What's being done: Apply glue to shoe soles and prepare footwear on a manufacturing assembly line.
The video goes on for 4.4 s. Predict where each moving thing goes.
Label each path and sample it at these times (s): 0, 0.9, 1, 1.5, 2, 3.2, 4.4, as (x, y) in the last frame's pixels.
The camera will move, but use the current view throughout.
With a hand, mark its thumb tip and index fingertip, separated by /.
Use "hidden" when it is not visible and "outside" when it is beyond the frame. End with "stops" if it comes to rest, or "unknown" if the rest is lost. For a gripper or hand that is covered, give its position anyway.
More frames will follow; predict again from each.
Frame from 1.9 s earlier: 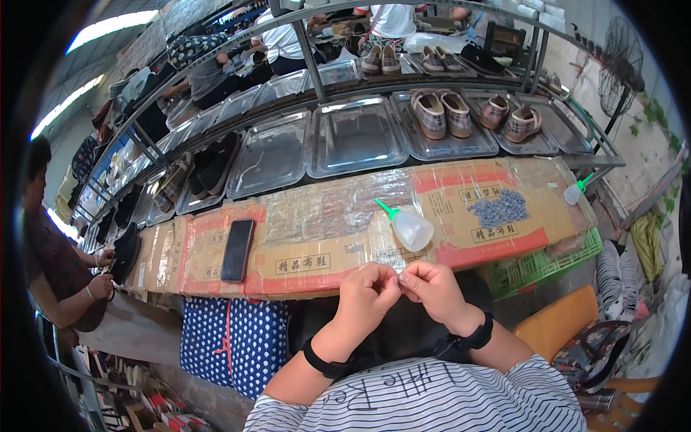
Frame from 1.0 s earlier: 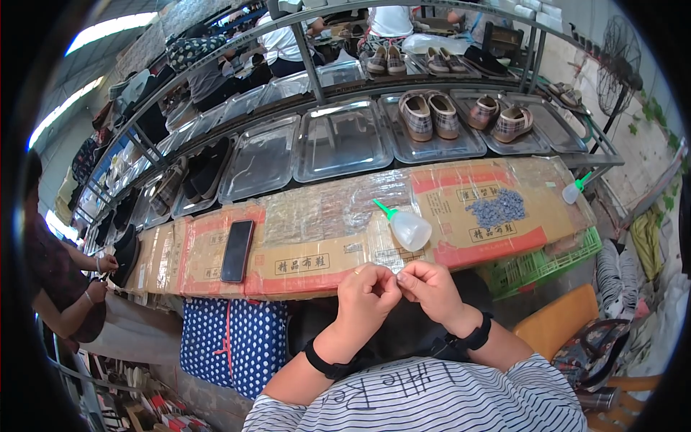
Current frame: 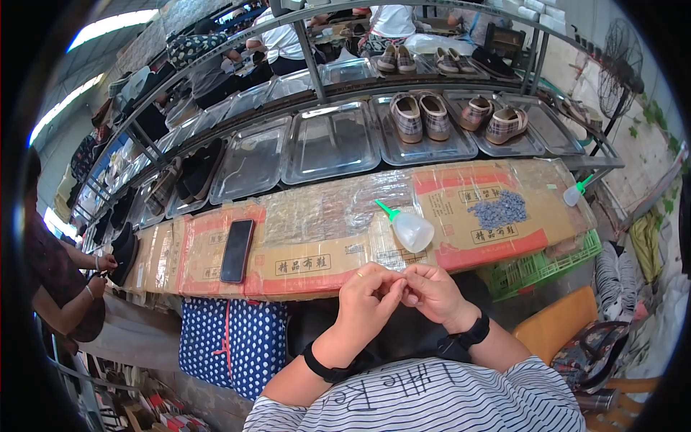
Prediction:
left hand: (401, 283)/(401, 277) (411, 277)/(405, 278) (414, 277)/(409, 277) (420, 278)/(418, 279) (430, 282)/(426, 287) (452, 278)/(450, 281) (466, 273)/(463, 279)
right hand: (410, 271)/(400, 282) (416, 276)/(416, 278) (419, 276)/(418, 278) (429, 274)/(426, 281) (433, 280)/(429, 287) (455, 274)/(448, 284) unknown

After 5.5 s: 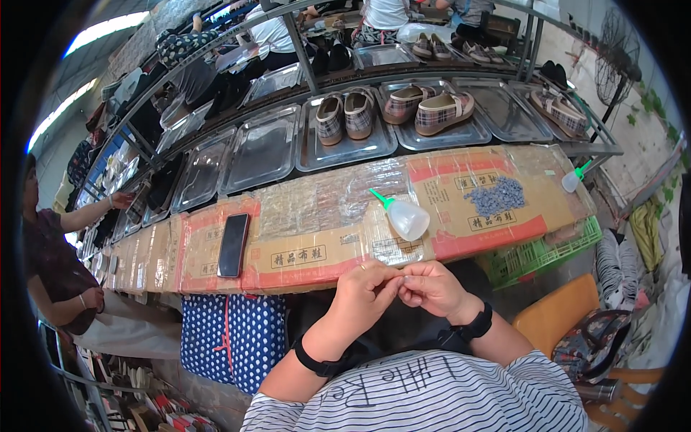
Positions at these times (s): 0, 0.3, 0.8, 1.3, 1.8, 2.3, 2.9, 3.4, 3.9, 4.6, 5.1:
left hand: (398, 281)/(400, 275) (405, 282)/(403, 281) (415, 282)/(413, 281) (427, 281)/(424, 282) (435, 275)/(434, 277) (447, 276)/(446, 273) (456, 273)/(452, 274) (463, 269)/(461, 271) (471, 267)/(470, 269) (486, 267)/(486, 272) (508, 271)/(508, 265)
right hand: (406, 277)/(400, 287) (412, 280)/(410, 293) (422, 277)/(416, 289) (432, 277)/(429, 290) (446, 275)/(441, 287) (452, 270)/(445, 280) (461, 269)/(459, 276) (470, 268)/(466, 274) (480, 264)/(474, 275) (514, 261)/(508, 280) (510, 267)/(497, 275)

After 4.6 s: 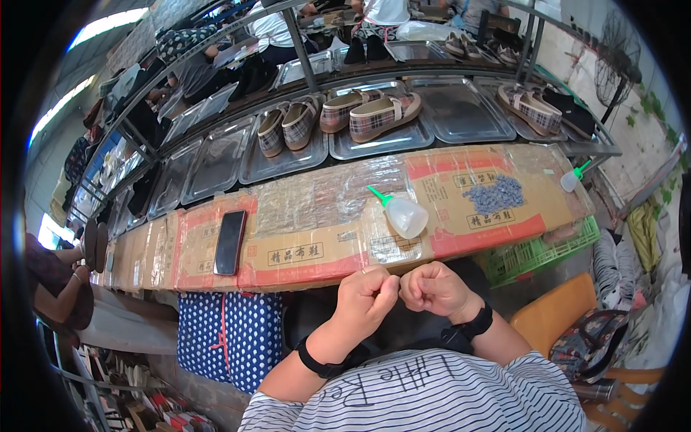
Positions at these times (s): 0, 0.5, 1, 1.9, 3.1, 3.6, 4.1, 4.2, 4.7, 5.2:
left hand: (393, 283)/(392, 288) (421, 288)/(419, 282) (427, 291)/(424, 283) (319, 236)/(327, 247) (312, 231)/(325, 244) (326, 232)/(334, 236) (335, 230)/(344, 233) (337, 230)/(345, 234) (348, 228)/(356, 231) (359, 226)/(365, 231)
right hand: (424, 279)/(420, 298) (427, 283)/(414, 291) (431, 284)/(424, 294) (471, 214)/(466, 214) (477, 215)/(481, 224) (510, 202)/(507, 193) (521, 196)/(517, 183) (521, 196)/(517, 184) (529, 196)/(529, 172) (535, 192)/(537, 170)

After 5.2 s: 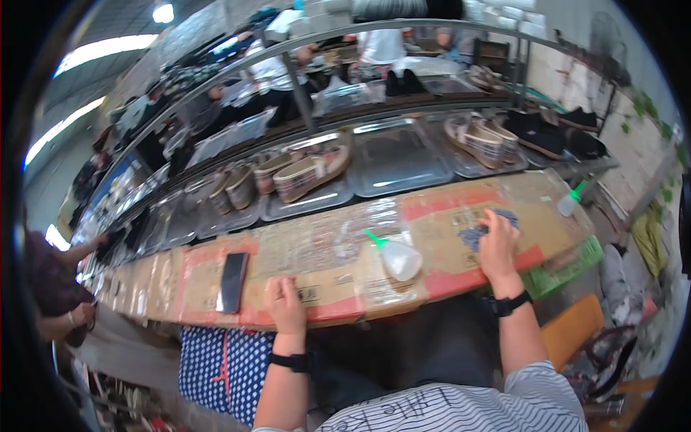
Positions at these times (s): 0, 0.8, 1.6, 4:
left hand: (288, 277)/(296, 282) (305, 271)/(310, 271) (305, 270)/(311, 272) unknown
right hand: (490, 236)/(489, 212) (503, 231)/(501, 207) (502, 234)/(504, 212) (511, 231)/(510, 211)

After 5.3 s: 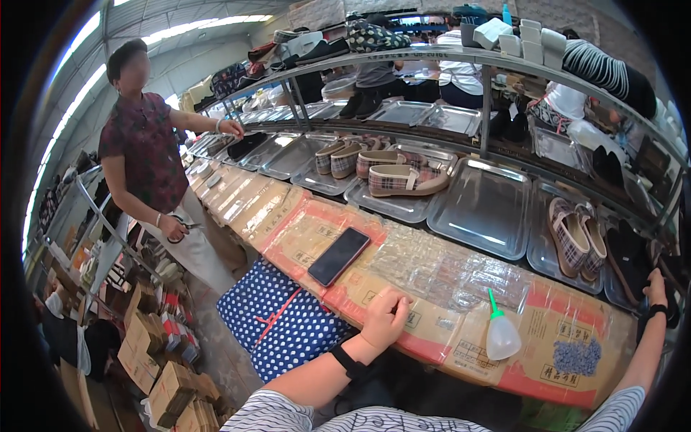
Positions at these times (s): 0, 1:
pair of black slip-on shoes: (629, 259) (419, 338)
left hand: (405, 299)/(407, 302) (380, 296)/(390, 298)
right hand: (651, 291)/(655, 274) (446, 342)/(468, 334)

